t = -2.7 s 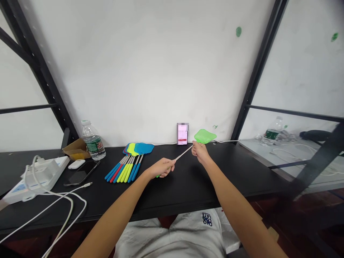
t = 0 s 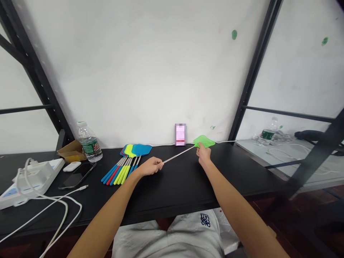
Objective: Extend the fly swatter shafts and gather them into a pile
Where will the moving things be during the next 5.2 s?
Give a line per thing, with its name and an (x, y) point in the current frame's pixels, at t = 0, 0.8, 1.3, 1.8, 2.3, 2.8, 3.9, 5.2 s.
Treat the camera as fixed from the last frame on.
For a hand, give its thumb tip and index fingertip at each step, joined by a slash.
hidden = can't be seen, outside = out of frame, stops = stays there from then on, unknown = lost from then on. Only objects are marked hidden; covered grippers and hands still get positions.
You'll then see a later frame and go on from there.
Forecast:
green fly swatter: (183, 152) (177, 154) (174, 155) (171, 151) (152, 156) (161, 160) (204, 157) (205, 156)
left hand: (166, 164)/(160, 170) (167, 162)/(162, 170) (170, 160)/(166, 168) (169, 156)/(167, 163) (153, 157)/(151, 162) (164, 159)/(161, 166) (144, 158)/(139, 157) (140, 163)/(139, 161)
right hand: (199, 143)/(201, 147) (183, 148)/(182, 153) unknown

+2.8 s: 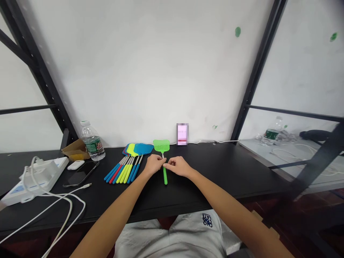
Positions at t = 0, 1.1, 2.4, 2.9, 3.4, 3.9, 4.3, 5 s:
green fly swatter: (163, 159) (206, 157) stops
blue-handled telescopic fly swatter: (139, 163) (137, 161) (136, 162) (137, 160) (171, 151) (177, 156) (177, 157) (179, 154)
blue fly swatter head: (144, 148) (143, 148) (144, 149) (142, 146) (182, 136) (190, 144) (191, 146) (194, 144)
left hand: (166, 158)/(163, 165) (146, 158)/(141, 156) (142, 162)/(141, 160) (142, 157)/(140, 158) (168, 157)/(168, 158) (173, 162)/(172, 164) stops
right hand: (166, 166)/(169, 169) (210, 161)/(215, 165) (209, 149)/(210, 154) (173, 157)/(176, 162) (179, 151)/(179, 159) (177, 150)/(181, 158) (177, 152)/(182, 158) (180, 149)/(184, 155)

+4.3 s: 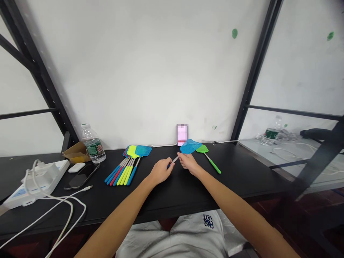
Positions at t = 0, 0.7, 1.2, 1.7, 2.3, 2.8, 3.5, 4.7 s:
blue-handled telescopic fly swatter: (177, 158) (179, 155) (179, 157) (180, 156) (180, 157) (181, 153) (187, 152) (179, 163)
blue fly swatter head: (190, 146) (194, 144) (194, 146) (195, 145) (194, 145) (196, 141) (199, 138) (184, 142)
left hand: (174, 163)/(172, 167) (174, 163)/(172, 166) (174, 163)/(172, 167) (176, 161)/(172, 170) (177, 163)/(168, 171) (175, 159)/(170, 169) (185, 160)/(181, 169) (181, 167)/(176, 171)
right hand: (177, 153)/(182, 159) (180, 150)/(184, 156) (173, 155)/(180, 164) (174, 154)/(180, 162) (173, 155)/(180, 164) (178, 148)/(179, 157) (191, 141)/(190, 149) (182, 146)/(177, 155)

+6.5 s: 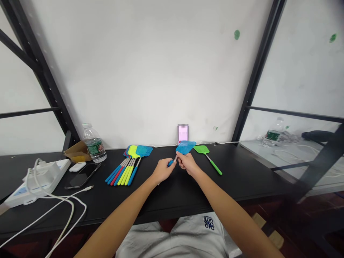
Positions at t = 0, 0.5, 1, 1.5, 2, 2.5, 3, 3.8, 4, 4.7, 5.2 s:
blue-handled telescopic fly swatter: (175, 160) (176, 158) (180, 157) (186, 159) (182, 162) (172, 158) (167, 160) (166, 163) (165, 164) (172, 163) (173, 164)
blue fly swatter head: (185, 148) (186, 146) (194, 143) (211, 142) (223, 147) (211, 146) (202, 149) (192, 153) stops
left hand: (176, 162)/(172, 169) (177, 162)/(172, 168) (177, 164)/(173, 169) (177, 169)/(171, 174) (166, 171)/(158, 176) (161, 168)/(154, 174) (159, 167)/(150, 172) (159, 170)/(151, 173) (159, 170)/(152, 172) (159, 171)/(156, 172) (163, 171)/(161, 175)
right hand: (176, 152)/(179, 158) (178, 149)/(179, 155) (186, 144)/(187, 151) (203, 144)/(201, 148) (212, 145)/(207, 147) (203, 146)/(202, 149) unknown

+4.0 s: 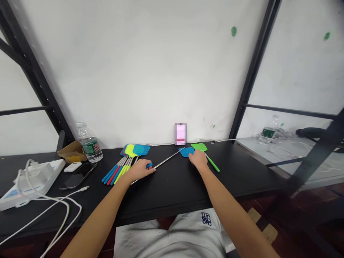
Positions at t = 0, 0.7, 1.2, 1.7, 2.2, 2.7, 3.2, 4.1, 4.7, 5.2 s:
blue-handled telescopic fly swatter: (162, 163) (168, 162) (170, 162) (173, 161) (173, 160) (167, 162) (166, 162) (164, 161) (170, 160) (176, 154)
left hand: (155, 169)/(148, 171) (155, 170)/(153, 171) (160, 169)/(157, 174) (163, 169)/(161, 174) (163, 168)/(160, 174) (164, 167)/(163, 170) (164, 166)/(163, 170) (168, 155)/(167, 162) (174, 162)/(170, 166) (172, 159)/(169, 166)
right hand: (191, 155)/(193, 155) (193, 147)/(195, 151) (196, 148)/(193, 152) (198, 147)/(197, 146) (196, 148)/(198, 146) (180, 151)/(182, 148) (174, 154)/(178, 149) (173, 151)/(172, 152) (174, 151)/(176, 155) (191, 144)/(190, 148)

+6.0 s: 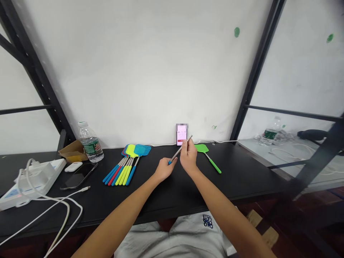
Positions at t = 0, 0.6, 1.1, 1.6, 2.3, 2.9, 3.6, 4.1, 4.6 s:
blue-handled telescopic fly swatter: (178, 152) (167, 151) stops
left hand: (177, 159)/(170, 168) (173, 159)/(166, 165) (173, 160)/(167, 164) (173, 159)/(167, 165) (173, 161)/(168, 165) (173, 162)/(168, 167) (173, 163)/(167, 167) (173, 164)/(167, 167) (171, 153)/(166, 160)
right hand: (185, 141)/(183, 146) (165, 142)/(166, 148) (163, 144)/(165, 149) (162, 147)/(165, 153) (163, 149)/(165, 155) (164, 145)/(166, 151) (163, 147)/(165, 152) (163, 148)/(165, 154) (181, 144)/(183, 146)

